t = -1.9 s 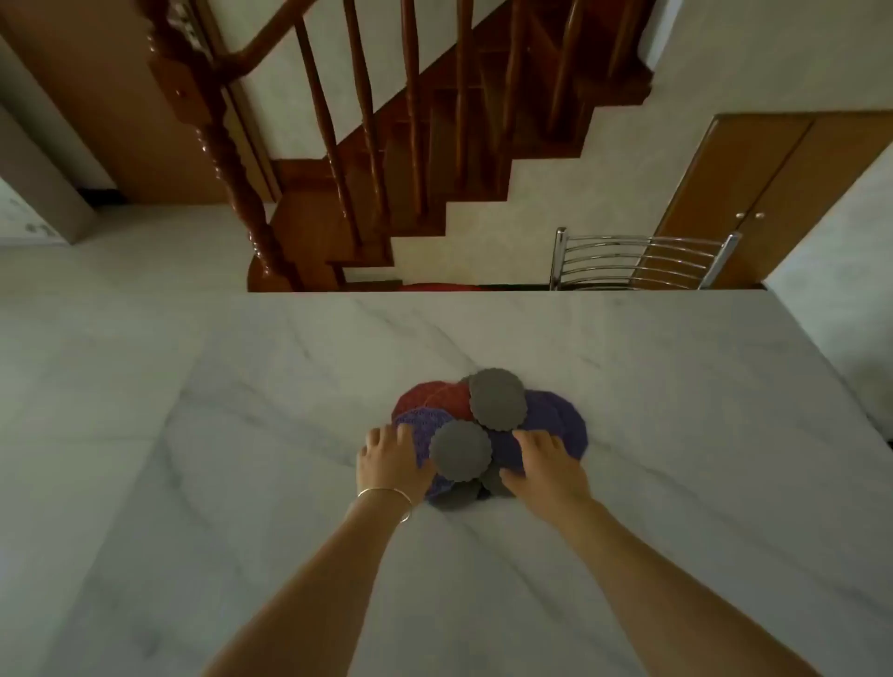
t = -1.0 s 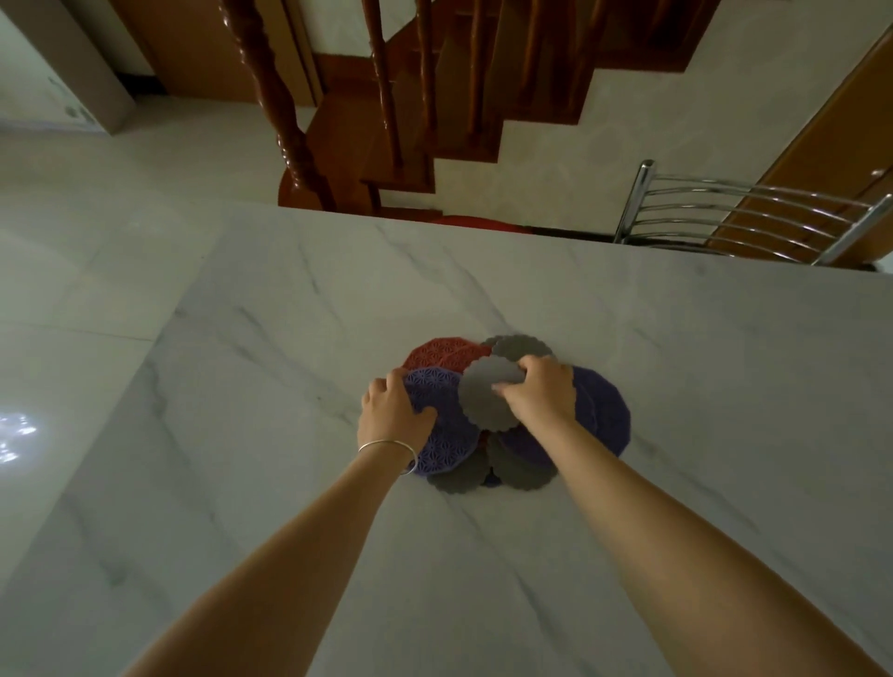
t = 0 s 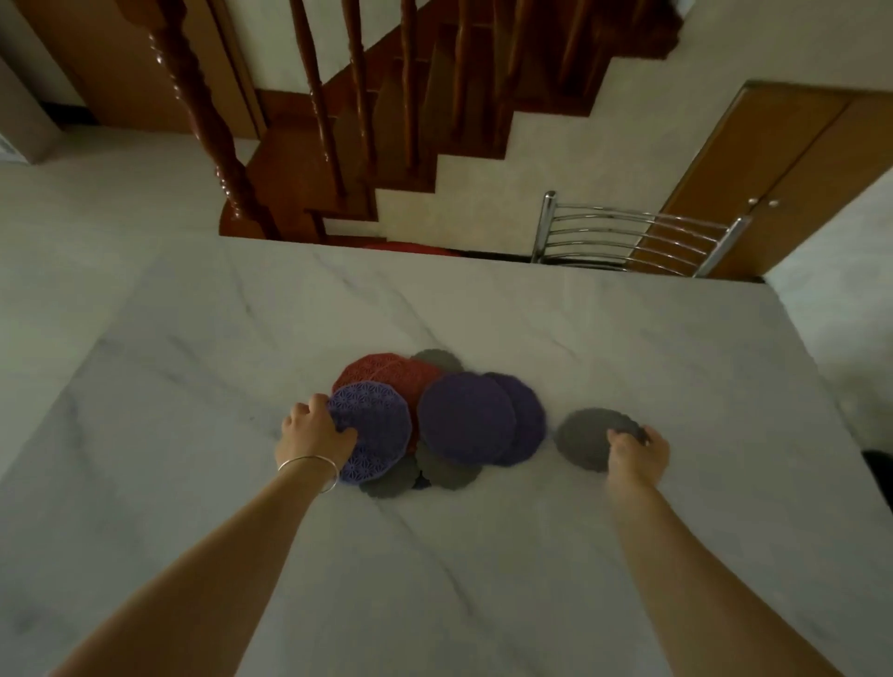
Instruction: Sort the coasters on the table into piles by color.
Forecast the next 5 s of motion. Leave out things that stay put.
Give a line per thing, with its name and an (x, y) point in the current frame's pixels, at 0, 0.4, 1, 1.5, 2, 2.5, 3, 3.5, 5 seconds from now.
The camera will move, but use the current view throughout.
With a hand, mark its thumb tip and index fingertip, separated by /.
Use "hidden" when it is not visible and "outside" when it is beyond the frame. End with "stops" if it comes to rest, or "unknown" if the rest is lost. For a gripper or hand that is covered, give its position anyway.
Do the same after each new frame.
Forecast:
gray scalloped coaster: (600, 438) (605, 468) (579, 493) stops
purple patterned coaster: (367, 431) (365, 433) (344, 432) (297, 444) (306, 465) (289, 475) (288, 474) (254, 512) hidden
purple patterned coaster: (466, 417) (466, 417) (466, 417) (466, 417) (453, 416) (462, 414) (449, 378) (291, 464) (296, 468)
purple patterned coaster: (523, 417) (523, 417) (523, 417) (523, 417) (523, 417) (523, 417) (523, 417) (523, 417) (459, 371)
left hand: (349, 430)/(327, 405) (353, 437)/(333, 402) (274, 438)/(285, 438) (268, 458)/(286, 453) (274, 500)/(283, 467) (264, 509)/(265, 476) (259, 505)/(265, 474) (238, 472)/(260, 472) (256, 489)/(259, 470)
right hand: (610, 429)/(639, 431) (576, 458)/(636, 445) (358, 478)/(350, 433) (322, 491)/(297, 467) (420, 448)/(436, 400) (446, 446)/(469, 400) (447, 418)/(452, 394) (315, 545)/(293, 498) (459, 411)/(464, 374)

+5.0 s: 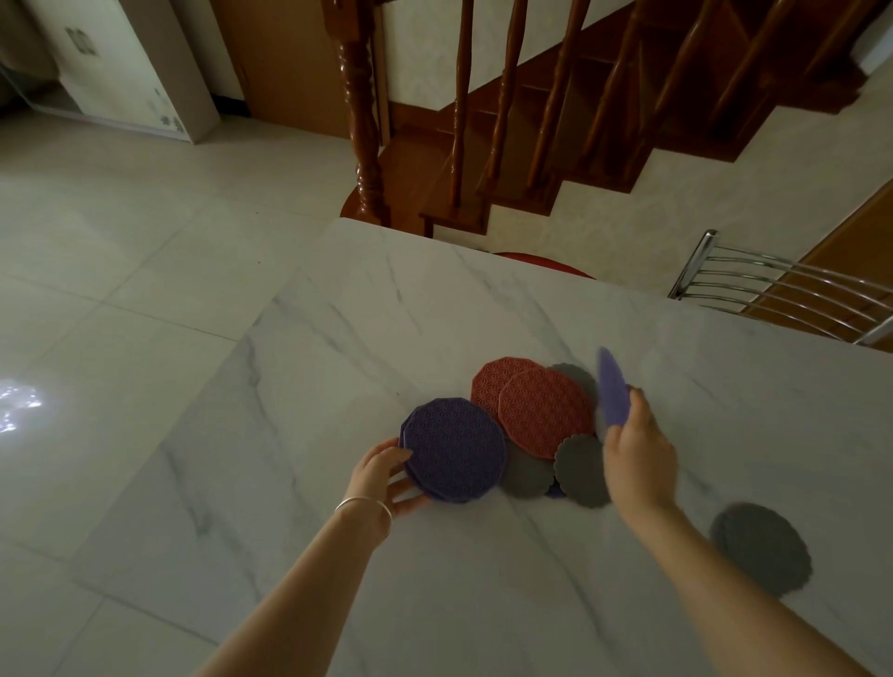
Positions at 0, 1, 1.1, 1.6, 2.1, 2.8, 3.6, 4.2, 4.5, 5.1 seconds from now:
gray scalloped coaster: (526, 472) (526, 472) (526, 472) (526, 472) (526, 472) (526, 472) (526, 472) (518, 472) (526, 484) (581, 480)
gray scalloped coaster: (585, 470) (585, 470) (585, 470) (585, 470) (585, 470) (585, 470) (585, 470) (585, 470) (585, 470) (605, 494)
purple patterned coaster: (613, 391) (437, 436) (426, 437) (414, 439) (369, 435) hidden hidden hidden hidden hidden
red patterned coaster: (544, 410) (544, 407) (544, 407) (466, 375) (427, 432) (405, 442) (388, 460) hidden hidden hidden
red patterned coaster: (495, 382) (495, 382) (495, 382) (495, 382) (495, 382) (496, 387) (410, 425) (423, 435) (437, 433) (448, 434)
left hand: (410, 459)/(413, 443) (406, 462)/(403, 430) (395, 462)/(392, 430) (378, 444)/(385, 434) (390, 446)/(386, 429) (365, 461)/(361, 433) (379, 441)/(369, 430) (385, 459)/(371, 437) (398, 458)/(383, 439) (408, 462)/(394, 444)
right hand: (620, 429)/(630, 394) (520, 451)/(540, 407) (525, 448)/(536, 408) (496, 396)/(497, 378) (445, 493)/(416, 456) (489, 427)/(495, 387) (439, 494)/(415, 455) (506, 483)/(537, 441) (525, 475)/(547, 456) (588, 488)/(622, 477)

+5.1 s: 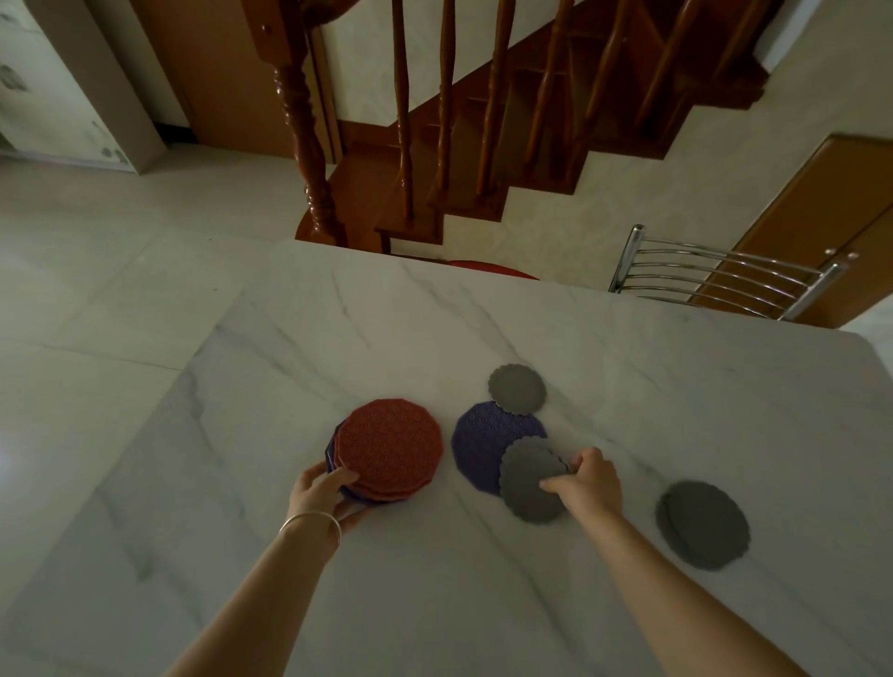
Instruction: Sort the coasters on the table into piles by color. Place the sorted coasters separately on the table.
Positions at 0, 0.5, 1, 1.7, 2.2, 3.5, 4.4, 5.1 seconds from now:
gray scalloped coaster: (534, 476) (684, 493) (707, 522) stops
gray scalloped coaster: (536, 487) (686, 498) hidden hidden hidden hidden hidden hidden
purple patterned coaster: (493, 444) (493, 444) (493, 444) (498, 439) (395, 404) (601, 437) outside outside
red patterned coaster: (391, 445) (402, 441) (398, 440) (397, 438) (376, 448) hidden outside outside
left hand: (357, 478)/(343, 462) (369, 472)/(355, 456) (368, 475)/(354, 457) (370, 471)/(355, 454) (366, 469)/(352, 453) (546, 432)/(527, 408) outside outside/(882, 483)
right hand: (537, 483)/(568, 469) (693, 501)/(705, 512) (613, 495)/(631, 469) (490, 484)/(498, 454) (416, 436)/(405, 410) (618, 442)/(645, 432) outside outside

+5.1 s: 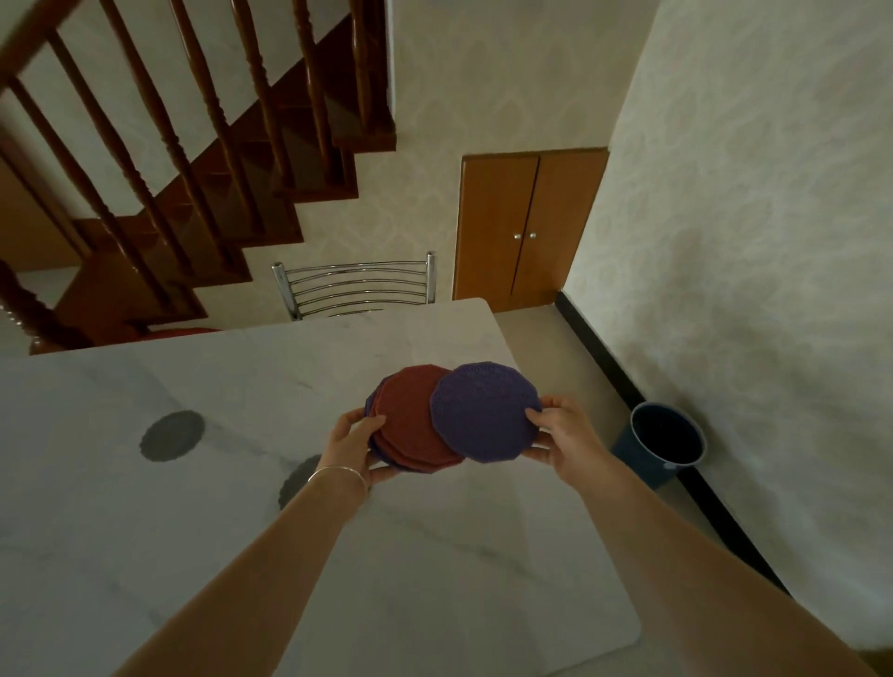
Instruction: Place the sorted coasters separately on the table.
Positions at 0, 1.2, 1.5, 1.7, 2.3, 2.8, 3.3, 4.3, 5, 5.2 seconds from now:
red patterned coaster: hidden hidden hidden hidden (174, 516) (152, 572) (162, 587) outside outside outside
red patterned coaster: (417, 415) (415, 414) (412, 412) (380, 423) (274, 522) (332, 597) (336, 619) (329, 617) stops
left hand: (385, 420)/(377, 413) (384, 418)/(377, 414) (373, 419)/(368, 414) (332, 431)/(326, 427) (129, 541)/(128, 524) (71, 607)/(66, 589) (78, 624)/(73, 605) outside outside outside
right hand: (526, 414)/(527, 407) (519, 420)/(512, 414) (447, 383)/(447, 391) (412, 403)/(421, 401) (311, 531)/(317, 524) (368, 615)/(373, 590) (381, 613)/(386, 613) outside outside outside

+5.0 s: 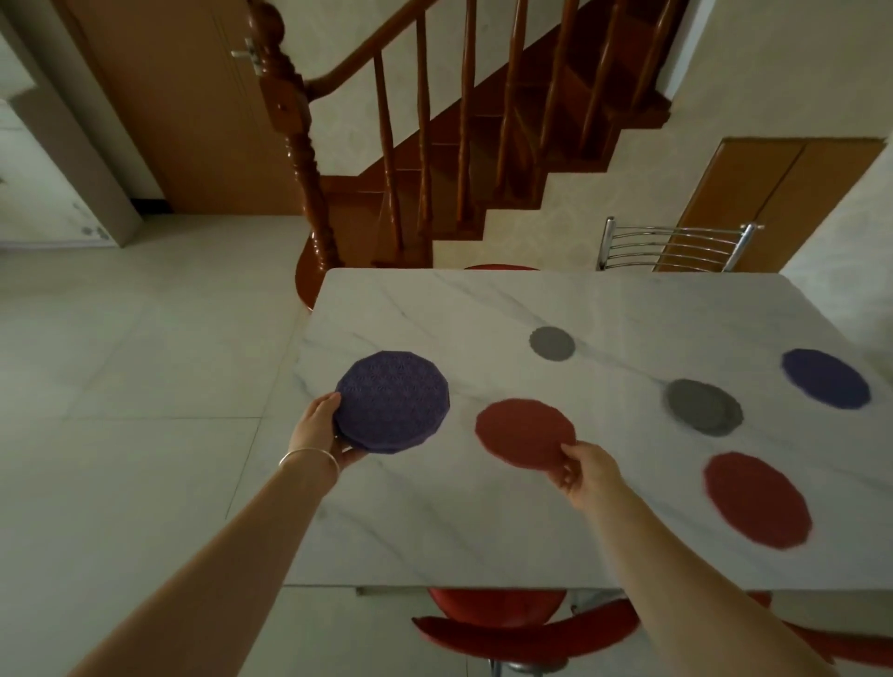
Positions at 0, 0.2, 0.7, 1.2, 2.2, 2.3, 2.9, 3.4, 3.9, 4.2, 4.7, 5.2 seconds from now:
purple patterned coaster: (392, 401) (396, 412) (406, 417) (422, 413) (289, 353) (262, 346) (270, 296) (348, 237) (376, 276) (353, 317) (357, 349) (353, 366)
red patterned coaster: (526, 434) (504, 449) (492, 471) (480, 472) stops
left hand: (341, 398)/(347, 393) (348, 407)/(354, 405) (362, 414)/(366, 412) (378, 405)/(382, 405) (242, 342)/(253, 342) (218, 335)/(223, 333) (223, 283)/(231, 276) (312, 220)/(330, 216) (369, 248)/(381, 246) (360, 276)/(371, 276) (373, 260)/(387, 258) (370, 270)/(381, 267)
right hand: (558, 453)/(556, 445) (535, 465)/(533, 453) (521, 481)/(528, 470) (551, 465)/(547, 477) (319, 348)/(330, 345) (295, 343)/(304, 340) (295, 297)/(310, 295) (364, 240)/(375, 238) (369, 290)/(377, 294) (331, 327)/(339, 337) (329, 364)/(340, 365) (327, 381)/(341, 392)

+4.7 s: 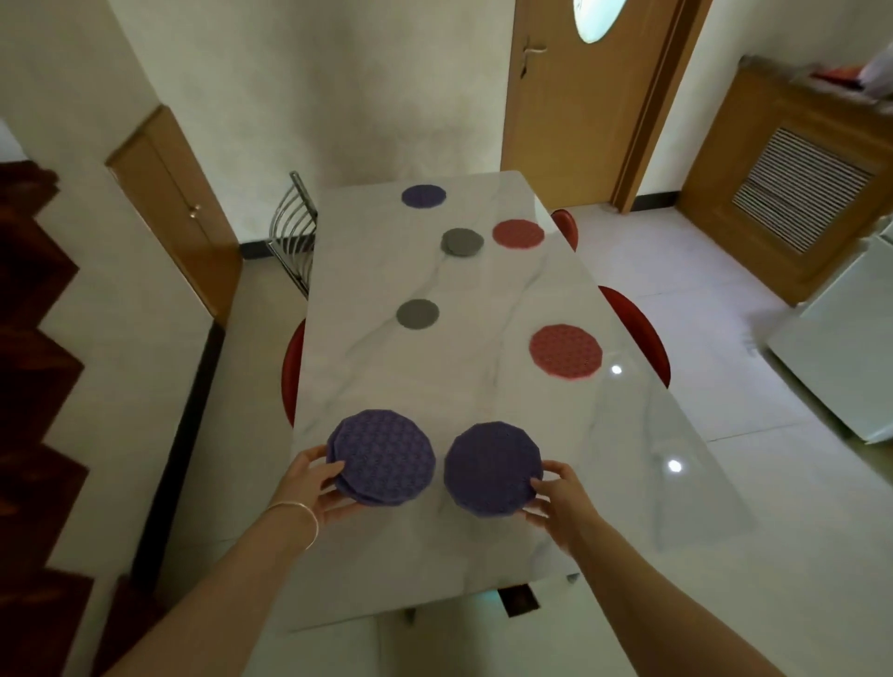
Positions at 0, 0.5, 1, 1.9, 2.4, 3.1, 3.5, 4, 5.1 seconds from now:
purple patterned coaster: hidden hidden hidden hidden (296, 297) (363, 240) (372, 278) (363, 292) (353, 247)
purple patterned coaster: (382, 455) (397, 462) (413, 464) (312, 374) (303, 311) (385, 295) (357, 345) (343, 355) (317, 316)
purple patterned coaster: (493, 468) (495, 490) (496, 488) (486, 486) stops
left hand: (347, 469)/(339, 451) (361, 476)/(355, 460) (376, 477)/(371, 461) (288, 382)/(287, 370) (282, 305)/(297, 295) (345, 226)/(356, 221) (365, 260)/(375, 257) (356, 277)/(367, 275) (345, 232)/(354, 229)
right hand: (531, 489)/(531, 469) (539, 500)/(542, 483) (499, 527)/(491, 489) (360, 384)/(368, 379) (348, 340)/(357, 339) (399, 324)/(411, 327) (355, 378)/(366, 377) (336, 385)/(350, 389) (332, 274)/(361, 257)

